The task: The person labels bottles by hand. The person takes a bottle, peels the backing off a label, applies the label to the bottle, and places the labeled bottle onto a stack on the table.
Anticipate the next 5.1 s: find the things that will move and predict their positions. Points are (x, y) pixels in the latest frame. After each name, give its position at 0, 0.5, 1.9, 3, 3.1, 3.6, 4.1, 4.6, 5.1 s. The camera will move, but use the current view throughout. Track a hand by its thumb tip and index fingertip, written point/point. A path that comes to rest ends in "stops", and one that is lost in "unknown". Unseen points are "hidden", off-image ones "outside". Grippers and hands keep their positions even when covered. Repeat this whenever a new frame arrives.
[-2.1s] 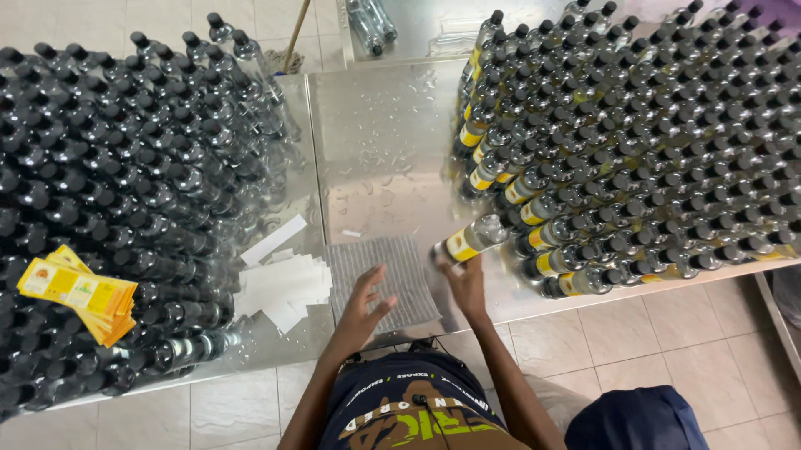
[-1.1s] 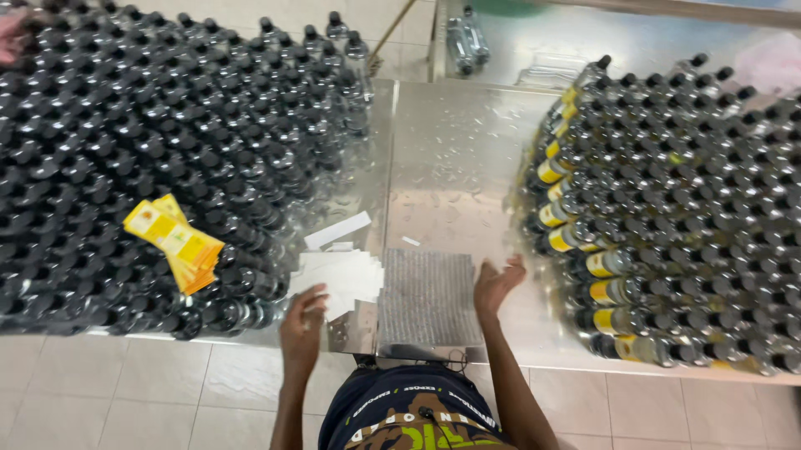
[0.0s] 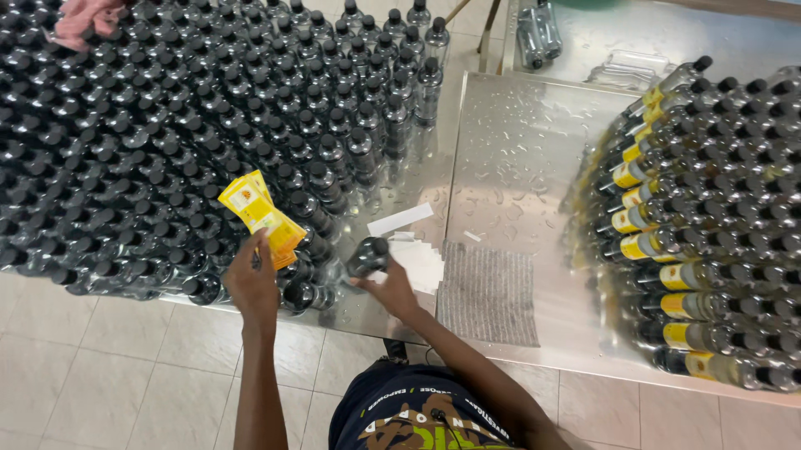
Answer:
clear bottle with black cap: (359, 265) (498, 282) stops
yellow label: (260, 215) (358, 230) (541, 293) (520, 314) (519, 314) (538, 292) (543, 301) (514, 284) (490, 269)
left hand: (266, 246)/(266, 238) (330, 259)/(316, 260) (535, 293)/(532, 290) (510, 297)/(505, 271) (511, 297)/(506, 273) (542, 317)/(538, 289) (530, 292)/(537, 283) (509, 287)/(510, 275) (446, 261)/(454, 260)
right hand: (350, 285)/(365, 261) (486, 290)/(503, 293) (535, 308)/(538, 288) (539, 302)/(534, 293) (538, 302)/(532, 297) (556, 295)/(546, 287) (548, 297)/(539, 290) (526, 293)/(517, 286) (530, 289)/(519, 284)

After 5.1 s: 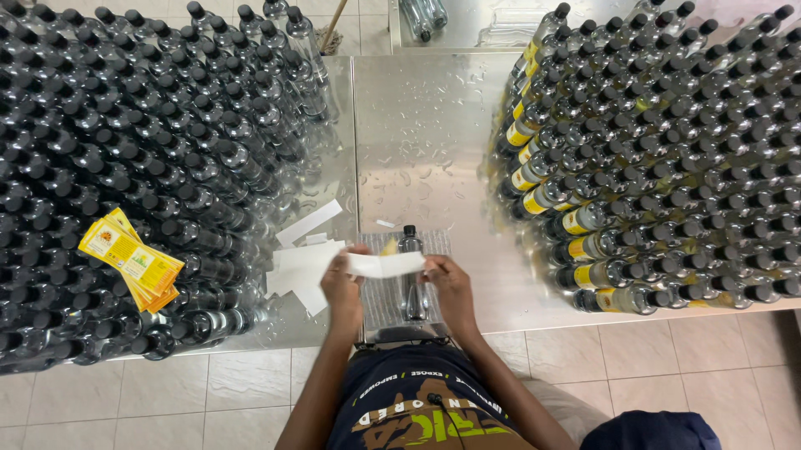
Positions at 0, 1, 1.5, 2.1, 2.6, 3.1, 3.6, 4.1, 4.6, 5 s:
yellow label: (390, 260) (394, 272) (410, 268) (418, 282) (418, 277) stops
left hand: (347, 261)/(357, 258) (392, 267)/(394, 266) (394, 270)/(389, 270) (406, 284)/(399, 283) (409, 279)/(402, 279) (407, 279)/(402, 278) (406, 278)/(401, 275) (405, 277)/(399, 274) (405, 278)/(399, 274) (416, 272)/(397, 270)
right hand: (432, 271)/(423, 268) (427, 300)/(414, 300) (469, 269)/(461, 258) (431, 283)/(435, 281) (423, 282)/(432, 280) stops

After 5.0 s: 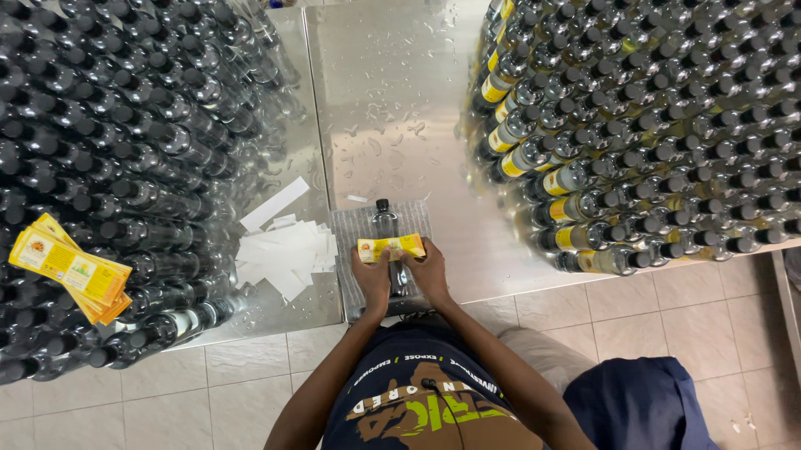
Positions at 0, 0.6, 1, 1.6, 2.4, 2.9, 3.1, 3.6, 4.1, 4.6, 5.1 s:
clear bottle with black cap: (389, 247) (390, 250) (377, 263) (382, 284) (386, 263) (383, 248) (382, 253) (374, 255) (365, 250) (362, 256) (384, 254)
yellow label: (390, 247) (393, 249) (384, 261) (402, 269) (397, 291) (395, 256) (390, 255) (349, 279) (375, 258) (368, 268) (389, 269)
left hand: (391, 249)/(372, 247) (376, 273)/(364, 260) (336, 248)/(355, 234) (351, 218)/(365, 217) (378, 221)/(378, 221) (341, 209)/(342, 214) (335, 207)/(337, 202) (340, 214)/(361, 207) (330, 224)/(356, 223) (331, 216)/(360, 218) (346, 226)/(378, 220)
right hand: (395, 256)/(409, 248) (378, 279)/(400, 268) (388, 307)/(395, 280) (444, 253)/(437, 236) (383, 271)/(401, 208) (392, 291)/(421, 229) (406, 308)/(415, 255) (421, 299)/(384, 297) (377, 311)/(395, 261) (384, 322)/(391, 258) (393, 304)/(401, 265)

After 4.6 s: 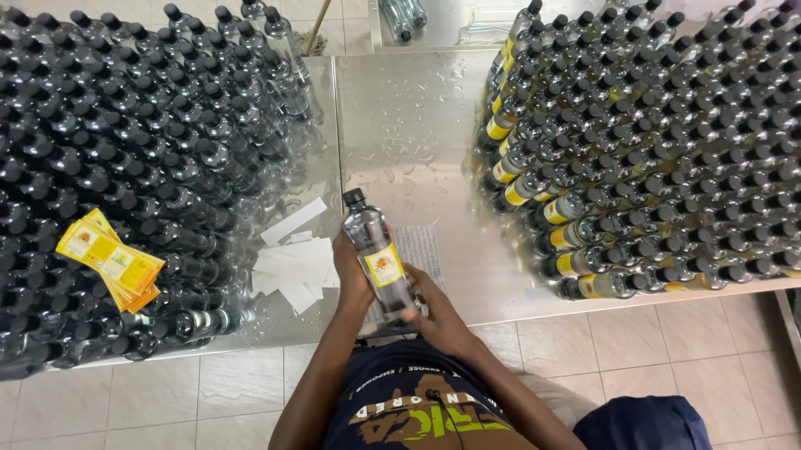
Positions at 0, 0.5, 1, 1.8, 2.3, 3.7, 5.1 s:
clear bottle with black cap: (379, 256) (398, 259) (478, 248) (540, 210) stops
yellow label: (384, 266) (401, 272) (475, 251) (530, 215) stops
yellow label: hidden hidden hidden hidden (103, 259) (79, 257) (320, 280)
yellow label: hidden hidden hidden hidden hidden (81, 257) (332, 283)
left hand: (352, 224)/(378, 226) (365, 234)/(394, 231) (436, 298)/(427, 260) (379, 306)/(384, 289) (233, 306)/(232, 293) (57, 288)/(47, 295) (291, 292)/(296, 287)
right hand: (395, 321)/(403, 267) (403, 310)/(412, 277) (458, 278)/(467, 250) (509, 216)/(553, 221) (372, 248)/(382, 232) (381, 286)/(405, 278) (338, 277)/(342, 271)

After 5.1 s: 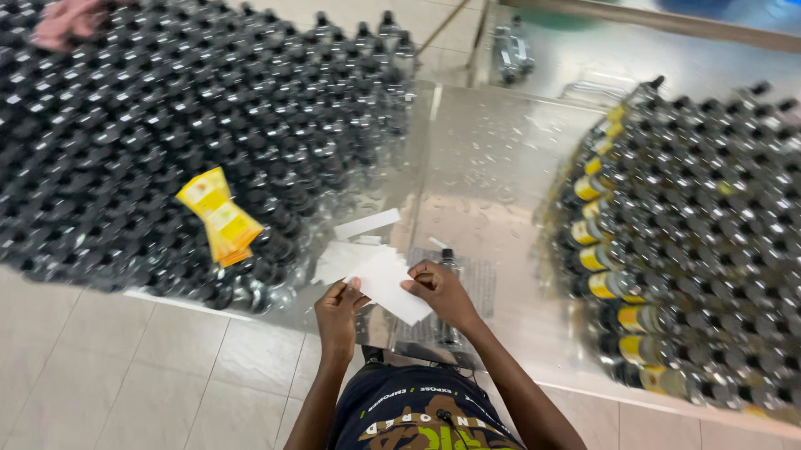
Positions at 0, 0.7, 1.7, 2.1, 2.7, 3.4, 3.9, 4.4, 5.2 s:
yellow label: (386, 288) (263, 313) (454, 292) (509, 301) (504, 304) (452, 295) (444, 294) (448, 298) (489, 304)
yellow label: (399, 294) (210, 221) (225, 220) stops
left hand: (356, 291)/(361, 287) (229, 325)/(237, 319) (445, 293)/(453, 299) (509, 339)/(497, 308) (490, 311)/(478, 298) (441, 299)/(440, 290) (443, 299)/(448, 291) (427, 287)/(427, 271) (455, 300)/(465, 309)
right hand: (405, 290)/(409, 285) (239, 243)/(213, 229) (451, 305)/(461, 281) (515, 293)/(538, 270) (481, 325)/(495, 295) (453, 314)/(457, 292) (450, 303)/(454, 292) (486, 316)/(485, 318) (518, 306)/(510, 301)

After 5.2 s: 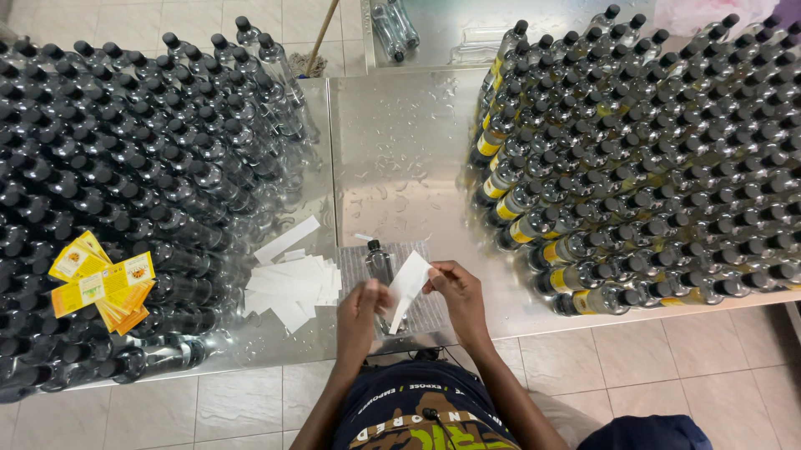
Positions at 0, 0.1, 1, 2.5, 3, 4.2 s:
yellow label: (408, 285) (405, 284) (369, 272) (383, 278) (391, 305) (384, 289)
left hand: (374, 292)/(389, 297) (362, 295)/(395, 306) (320, 278)/(330, 274) (372, 287)/(365, 286) (378, 310)/(375, 313) (378, 293)/(372, 299)
right hand: (432, 279)/(426, 276) (431, 280)/(426, 276) (401, 283)/(394, 281) (403, 317)/(402, 313) (404, 308)/(407, 312) (392, 290)/(404, 288)

